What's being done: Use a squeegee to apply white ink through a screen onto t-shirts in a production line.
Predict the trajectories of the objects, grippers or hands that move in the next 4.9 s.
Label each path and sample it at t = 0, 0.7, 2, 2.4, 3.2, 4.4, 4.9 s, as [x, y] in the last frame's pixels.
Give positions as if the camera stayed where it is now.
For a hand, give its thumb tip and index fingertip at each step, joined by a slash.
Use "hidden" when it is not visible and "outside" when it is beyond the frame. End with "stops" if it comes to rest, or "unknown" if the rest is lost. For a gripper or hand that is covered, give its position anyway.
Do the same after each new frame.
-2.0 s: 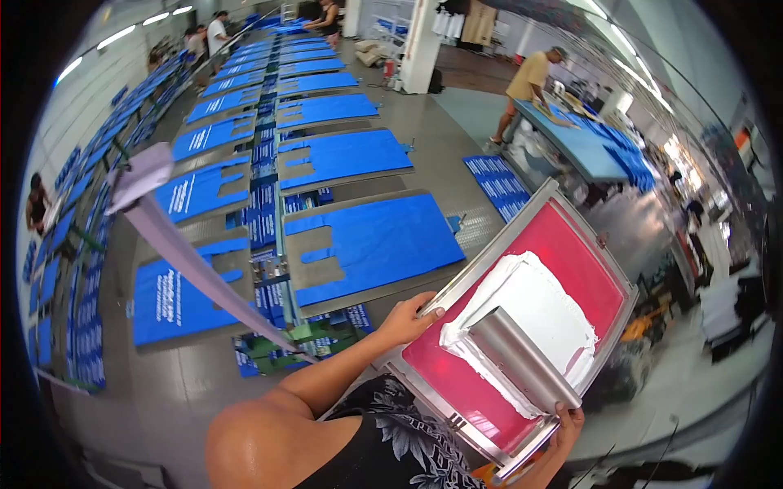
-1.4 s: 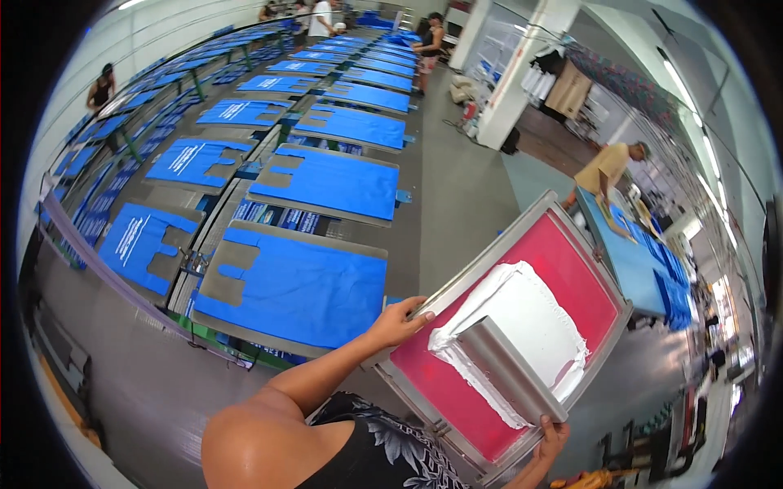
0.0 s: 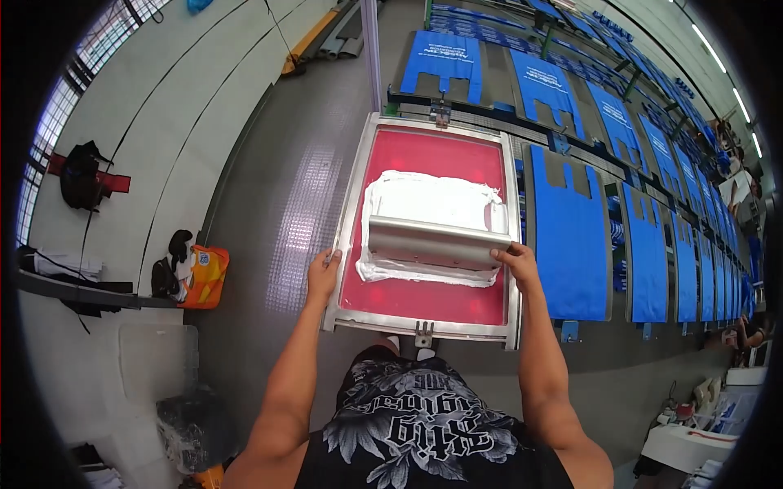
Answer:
metal-handled squeegee: [438, 238] [436, 241] [428, 255] [424, 294] [433, 223] [428, 180] [437, 207]
left hand: [338, 253]/[333, 249] [339, 250]/[334, 248] [378, 264]/[382, 243] [370, 299]/[376, 281] [384, 223]/[390, 210] [407, 340]/[395, 353] [425, 337]/[422, 358]
right hand: [492, 253]/[493, 247] [491, 253]/[494, 247] [490, 270]/[482, 258] [485, 309]/[477, 294] [489, 236]/[480, 226] [488, 186]/[476, 178] [473, 218]/[459, 206]

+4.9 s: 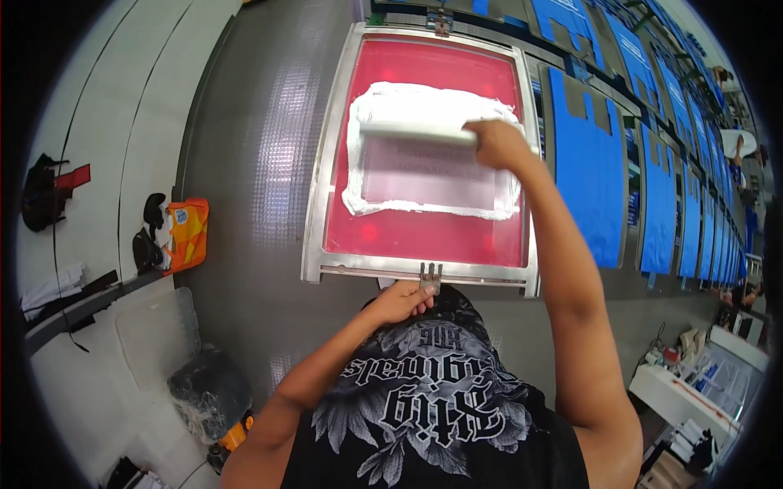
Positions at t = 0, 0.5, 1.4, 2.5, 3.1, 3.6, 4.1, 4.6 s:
metal-framed red printing screen: [428, 149] [423, 150] [548, 177] [568, 178] stops
metal-handled squeegee: [440, 133] [433, 205] [563, 207] [580, 207] [603, 185] [589, 251] [587, 236] [587, 206]
left hand: [432, 287]/[428, 307] [415, 279]/[406, 299] [461, 211]/[444, 201] [517, 213]/[502, 201] [571, 179]/[576, 168] [552, 260]/[561, 242] [547, 241]/[555, 222] [552, 208]/[551, 190]
right hand: [484, 148]/[467, 132] [493, 218]/[494, 201] [613, 230]/[612, 217] [622, 221]/[619, 207] [631, 204]/[630, 190] [619, 261]/[615, 248] [621, 248]/[614, 234] [624, 221]/[614, 207]

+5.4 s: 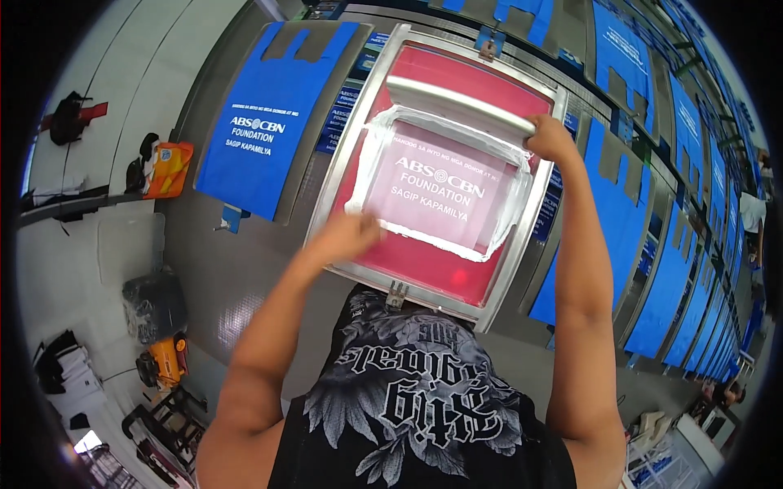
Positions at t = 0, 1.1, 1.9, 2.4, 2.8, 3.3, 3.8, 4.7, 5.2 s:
metal-framed red printing screen: [440, 175] [434, 175] [537, 215] [583, 241] stops
metal-handled squeegee: [462, 105] [429, 224] [539, 249] [586, 264] [587, 265] [584, 269] [589, 299] [604, 227] [601, 235]
left hand: [386, 233]/[375, 229] [402, 294]/[391, 311] [422, 233]/[410, 218] [512, 257]/[500, 242] [513, 253]/[500, 238] [509, 255]/[495, 241] [552, 292]/[558, 279] [575, 218]/[575, 203] [570, 225]/[573, 209]
right hand: [533, 142]/[521, 125] [492, 259]/[501, 239] [592, 283]/[594, 269] [623, 291]/[625, 280] [624, 292]/[624, 280] [623, 293]/[623, 281] [618, 315]/[616, 304] [633, 251]/[630, 237] [630, 258]/[626, 245]

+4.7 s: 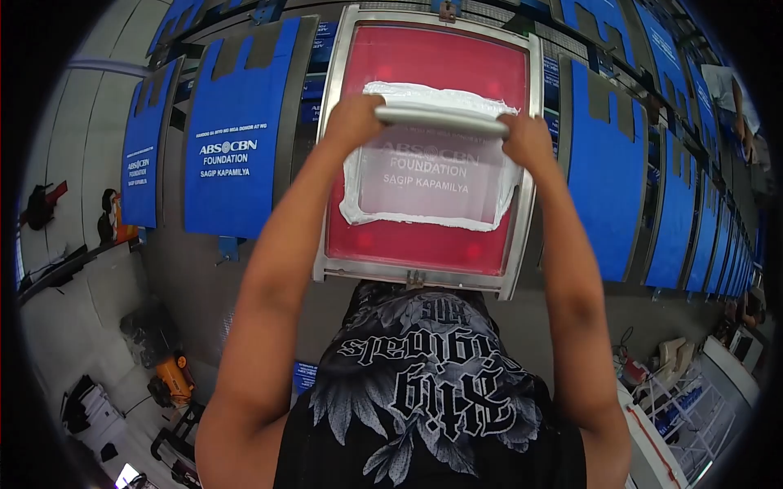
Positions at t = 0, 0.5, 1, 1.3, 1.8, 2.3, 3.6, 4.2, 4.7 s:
metal-framed red printing screen: [431, 149] [431, 149] [431, 149] [431, 149] [428, 150] [432, 143] [471, 166] [479, 164] [479, 166]
metal-handled squeegee: [440, 120] [439, 131] [431, 169] [435, 98] [428, 85] [429, 237] [481, 199] [484, 183] [486, 196]
left hand: [385, 123]/[382, 108] [378, 133]/[380, 115] [366, 171]/[371, 155] [379, 110]/[370, 88] [419, 288]/[415, 303] [425, 291]/[420, 307] [368, 199]/[363, 188] [378, 190]/[368, 182] [385, 195]/[375, 184]
right hand: [512, 139]/[501, 122] [508, 150]/[498, 135] [501, 190]/[491, 170] [510, 117]/[494, 99] [493, 102]/[476, 81] [470, 253]/[458, 230] [538, 221]/[540, 209] [544, 202]/[544, 189] [544, 208]/[545, 196]

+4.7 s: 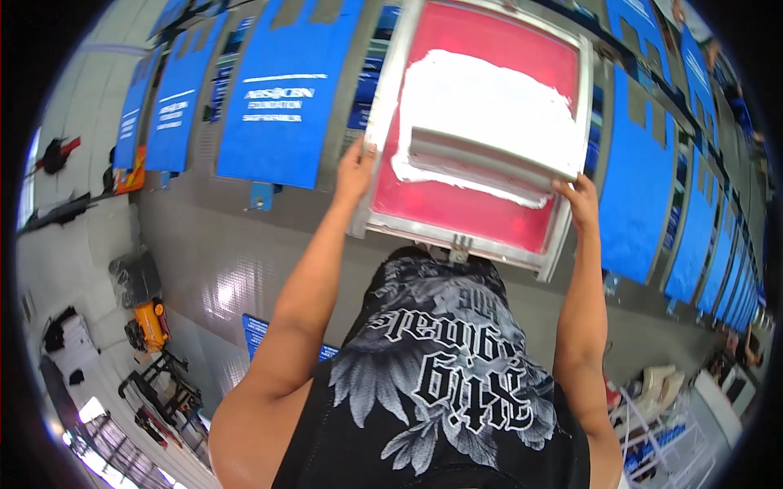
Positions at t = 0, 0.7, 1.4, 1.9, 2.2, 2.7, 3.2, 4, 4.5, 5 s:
metal-framed red printing screen: [483, 126] [488, 120] [488, 120] [488, 120] [488, 120] [488, 120] [478, 127] [482, 120] [479, 126] [609, 181]
metal-handled squeegee: [489, 161] [494, 106] [498, 100] [494, 112] [476, 204] [496, 71] [489, 67] [484, 191] [473, 153] [609, 212]
left hand: [375, 145]/[367, 135] [433, 107]/[440, 83] [444, 93]/[442, 82] [440, 105]/[439, 93] [403, 199]/[414, 180] [443, 68]/[435, 42] [455, 262]/[453, 272] [457, 252]/[445, 268] [350, 148]/[340, 143] [519, 194]/[510, 181]
right hand: [554, 182]/[557, 170] [556, 142]/[550, 126] [561, 130]/[552, 115] [557, 142]/[548, 127] [544, 231]/[536, 210] [566, 103]/[551, 84] [550, 92]/[539, 74] [541, 215]/[541, 195] [533, 174]/[534, 168] [650, 244]/[650, 231]

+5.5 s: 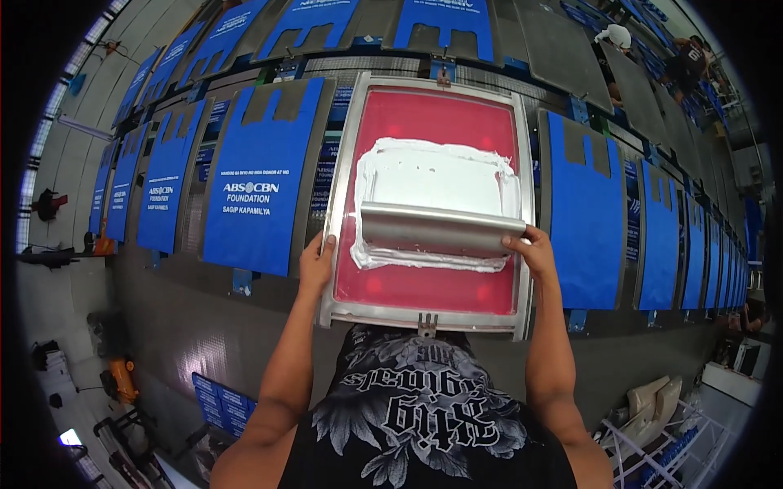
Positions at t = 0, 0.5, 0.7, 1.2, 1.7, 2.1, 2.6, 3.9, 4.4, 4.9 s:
metal-handled squeegee: [442, 227] [440, 222] [440, 230] [438, 236] [437, 243] [431, 223] [440, 169] [435, 148] [431, 145] [432, 276]
left hand: [332, 237]/[331, 230] [335, 229]/[332, 223] [334, 231]/[331, 227] [336, 236]/[328, 229] [378, 241]/[376, 230] [374, 235]/[380, 214] [388, 173]/[388, 160] [386, 157]/[377, 140] [424, 328]/[425, 339] [428, 326]/[427, 342]
right hand: [504, 241]/[506, 229] [502, 237]/[504, 227] [503, 236]/[505, 226] [497, 249]/[499, 236] [502, 261]/[493, 245] [493, 242]/[486, 228] [501, 182]/[492, 169] [502, 161]/[489, 149] [481, 153]/[470, 138] [472, 291]/[457, 274]

